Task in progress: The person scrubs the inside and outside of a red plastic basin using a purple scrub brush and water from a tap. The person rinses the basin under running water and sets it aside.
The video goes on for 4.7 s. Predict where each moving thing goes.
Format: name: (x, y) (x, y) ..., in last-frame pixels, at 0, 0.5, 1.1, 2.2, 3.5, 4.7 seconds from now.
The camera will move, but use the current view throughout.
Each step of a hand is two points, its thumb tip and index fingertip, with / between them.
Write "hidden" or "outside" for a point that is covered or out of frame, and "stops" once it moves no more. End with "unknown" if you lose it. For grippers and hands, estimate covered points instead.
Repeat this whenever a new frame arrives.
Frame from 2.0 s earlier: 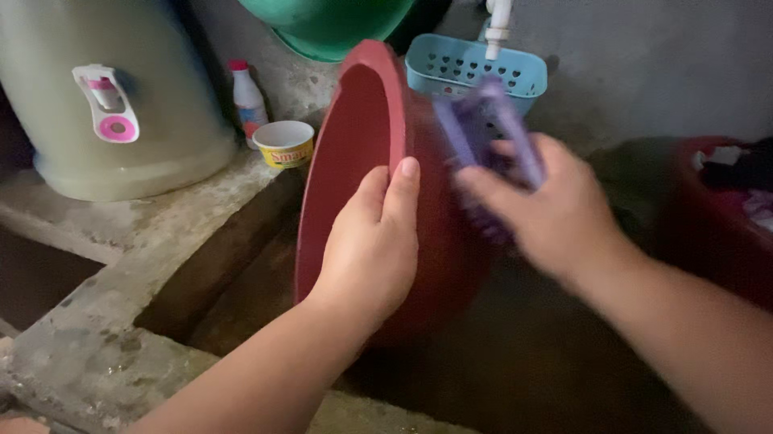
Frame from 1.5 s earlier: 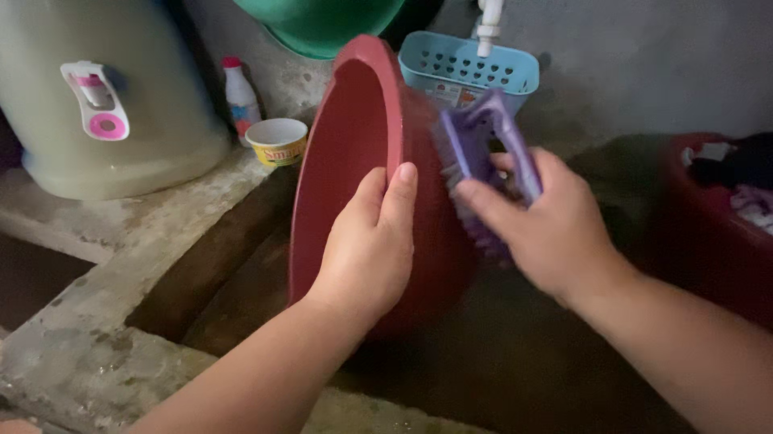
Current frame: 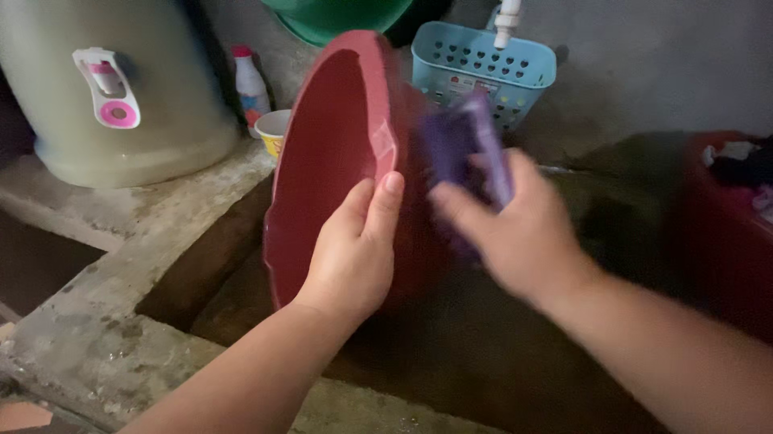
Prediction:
red plastic basin: (360, 183) (360, 189) (376, 207) (378, 211) (395, 211) (414, 200)
purple scrub brush: (466, 166) (479, 168) (512, 145) (493, 164) (464, 155) (480, 132)
left hand: (391, 183)/(382, 188) (393, 206)/(396, 214) (446, 261)/(444, 225) (460, 183)/(450, 167) (379, 104)/(371, 150) (363, 183)/(364, 215)
right hand: (445, 198)/(472, 170) (461, 187)/(477, 174) (495, 156)/(504, 144) (478, 194)/(499, 158) (452, 217)/(481, 163) (470, 171)/(497, 134)

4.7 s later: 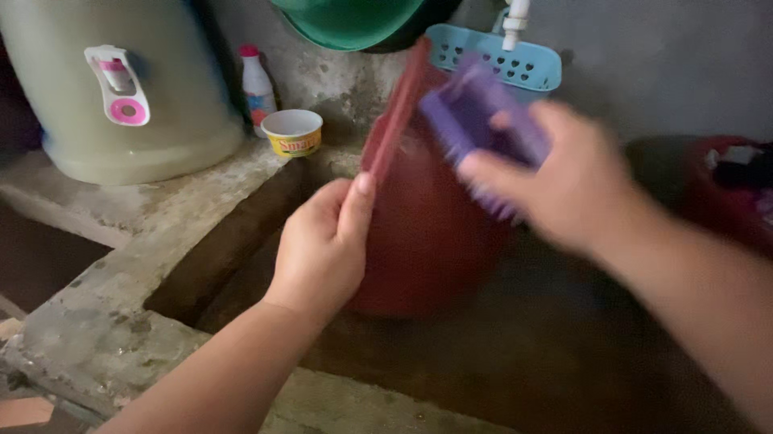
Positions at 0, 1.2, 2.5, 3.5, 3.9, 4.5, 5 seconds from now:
red plastic basin: (419, 199) (393, 198) (393, 213) (420, 216) (406, 195) (403, 210) (414, 211)
purple scrub brush: (486, 133) (446, 181) (518, 157) (518, 128) (456, 200) (506, 129) (536, 141)
left hand: (370, 182)/(369, 213) (355, 76)/(378, 103) (377, 114)/(371, 136) (392, 139)/(403, 159) (377, 148)/(391, 178) (357, 109)/(378, 147) (396, 116)/(395, 164)
right hand: (475, 170)/(501, 134) (438, 238)/(457, 199) (505, 166)/(520, 153) (502, 149)/(523, 123) (435, 259)/(457, 198) (496, 146)/(510, 128) (517, 152)/(537, 132)

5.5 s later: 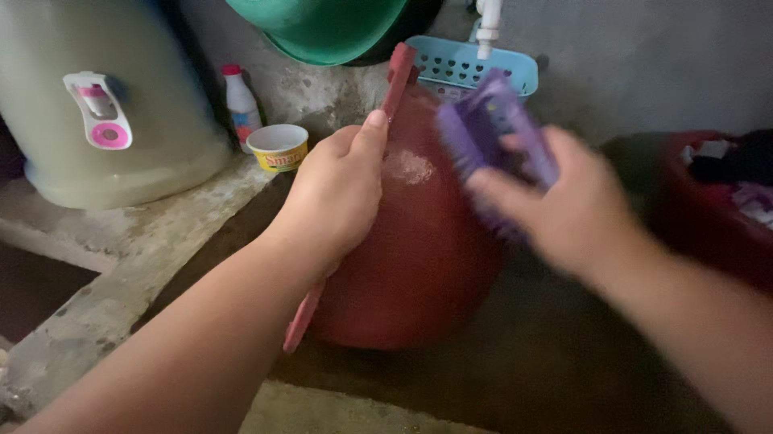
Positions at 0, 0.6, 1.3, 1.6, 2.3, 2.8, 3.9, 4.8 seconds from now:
red plastic basin: (401, 215) (408, 222) (389, 223) (360, 227) (364, 232) (353, 232) (376, 210) (331, 222)
purple scrub brush: (495, 151) (515, 121) (536, 135) (473, 149) (456, 128) (431, 150) (487, 155) (446, 192)
left hand: (376, 119)/(390, 163) (354, 141)/(378, 173) (345, 192)/(340, 214) (341, 71)/(340, 115) (356, 75)/(340, 135) (344, 72)/(327, 132) (352, 150)/(330, 176) (332, 116)/(318, 153)
right hand: (482, 184)/(508, 152) (499, 131)/(507, 121) (527, 128)/(528, 132) (463, 179)/(480, 146) (455, 169)/(469, 128) (434, 205)/(453, 147) (465, 182)/(498, 154) (432, 241)/(451, 192)

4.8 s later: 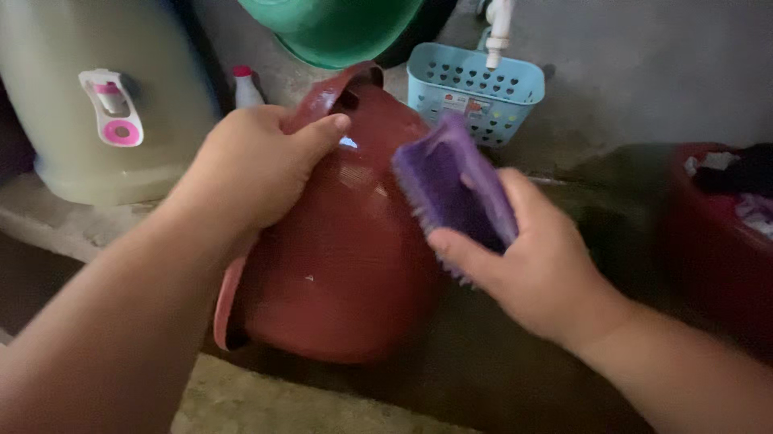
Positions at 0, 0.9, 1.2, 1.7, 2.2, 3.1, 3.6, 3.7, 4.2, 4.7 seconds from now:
red plastic basin: (341, 219) (371, 209) (401, 244) (396, 257) (390, 264) (400, 263) (392, 269) stops
purple scrub brush: (454, 195) (519, 184) (461, 152) (544, 207) (458, 228) (508, 221) (478, 226) (474, 227) (470, 234) (447, 206)
left hand: (347, 117)/(330, 152) (237, 159)/(259, 192) (269, 201)/(300, 223) (270, 255)/(288, 264) (271, 262)/(280, 275) (277, 251)/(271, 284) (272, 252)/(266, 291) (275, 244)/(283, 276) (417, 289)/(391, 224) (432, 326)/(412, 255)
right hand: (439, 242)/(459, 196) (504, 211)/(514, 168) (460, 185)/(476, 151) (529, 215)/(554, 206) (456, 255)/(476, 223) (482, 237)/(517, 216) (459, 247)/(489, 235) (456, 249)/(487, 235) (459, 265)/(486, 234) (439, 230)/(458, 201)

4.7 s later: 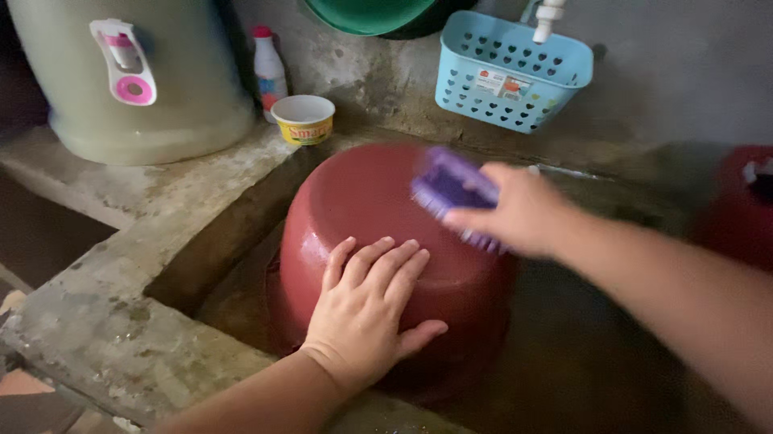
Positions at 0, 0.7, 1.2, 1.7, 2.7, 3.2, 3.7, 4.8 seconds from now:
purple scrub brush: (461, 197) (429, 168) (487, 159) (403, 208) (333, 208) (320, 220) (314, 163) (437, 153)
right hand: (451, 223)/(473, 191) (409, 193)/(439, 166) (464, 178)/(488, 169) (410, 239)/(424, 203) (356, 238)/(342, 203) (336, 253)/(314, 203) (308, 191)/(324, 136) (416, 179)/(450, 146)

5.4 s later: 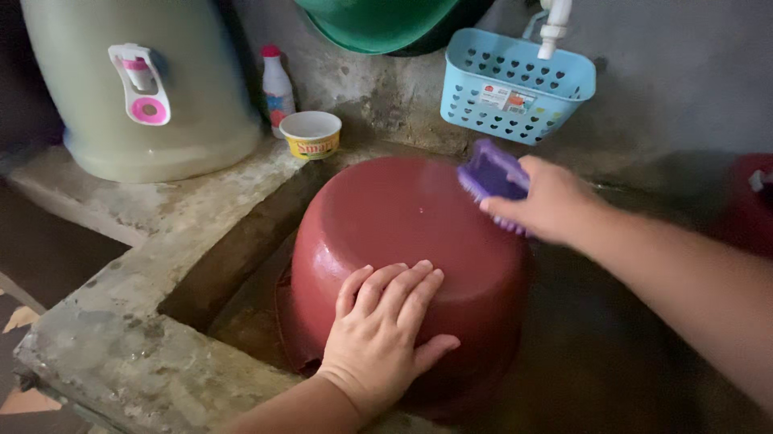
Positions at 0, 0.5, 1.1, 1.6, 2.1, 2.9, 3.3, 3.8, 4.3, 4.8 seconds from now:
purple scrub brush: (498, 184) (520, 207) (500, 237) (506, 171) (419, 158) (341, 214) (493, 170) (535, 203) (536, 225) (500, 251)
left hand: (451, 341)/(434, 271) (446, 339)/(431, 268) (470, 312)/(447, 273) (472, 321)/(462, 265) (471, 324)/(462, 265) (468, 324)/(464, 271) (468, 324)/(466, 272) (468, 323)/(464, 270) (464, 327)/(462, 280) (392, 242)/(379, 210)
right hand: (487, 209)/(512, 188) (508, 234)/(536, 212) (494, 277)/(528, 245) (487, 183)/(516, 182) (411, 181)/(436, 152) (364, 245)/(374, 204) (475, 187)/(507, 169) (513, 211)/(533, 202) (517, 242)/(548, 225) (486, 299)/(520, 268)

